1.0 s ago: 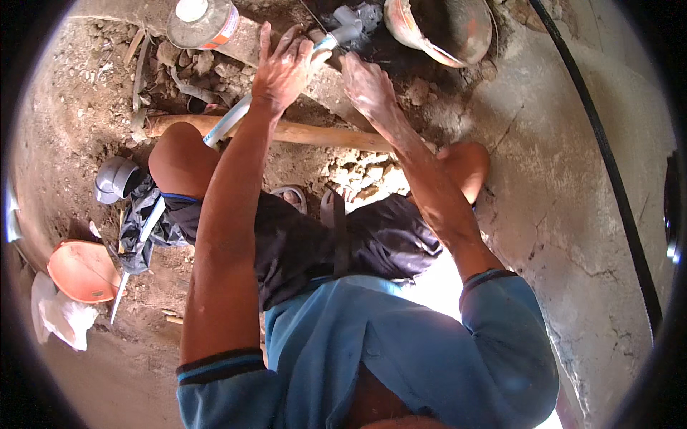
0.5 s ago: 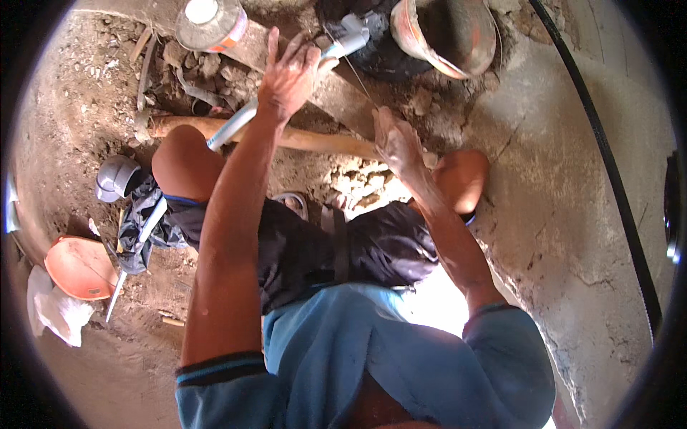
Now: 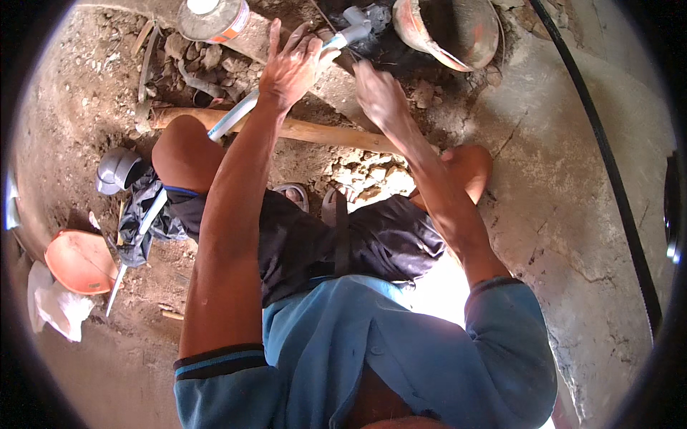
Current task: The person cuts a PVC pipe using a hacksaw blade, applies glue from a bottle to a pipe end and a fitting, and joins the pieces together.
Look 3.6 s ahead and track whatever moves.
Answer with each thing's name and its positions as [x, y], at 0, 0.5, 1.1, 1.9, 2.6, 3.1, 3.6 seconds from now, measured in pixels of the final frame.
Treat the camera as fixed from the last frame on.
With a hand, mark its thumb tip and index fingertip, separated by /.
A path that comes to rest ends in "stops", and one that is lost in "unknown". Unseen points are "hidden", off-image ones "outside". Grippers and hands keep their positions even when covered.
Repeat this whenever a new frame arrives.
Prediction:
white PVC pipe with blue stripe: [230, 118] [226, 123] [230, 114] [223, 121] [235, 107] [265, 68] hidden
hacksaw blade: [335, 31] [338, 45] [337, 27] [332, 32] [414, 79] hidden hidden
grey PVC fitting with pipe stub: [365, 21] [358, 23] [370, 21] [348, 32] [357, 51] [357, 51] [383, 47]
left hand: [335, 53]/[318, 45] [331, 54]/[315, 46] [324, 60]/[320, 38] [326, 55]/[313, 41] [326, 54]/[320, 30] [352, 40]/[363, 33] [367, 48]/[367, 29]
right hand: [363, 87]/[367, 81] [363, 95]/[363, 88] [355, 83]/[361, 78] [350, 79]/[352, 76] [411, 90]/[414, 96] [413, 82]/[415, 85] [438, 79]/[433, 74]

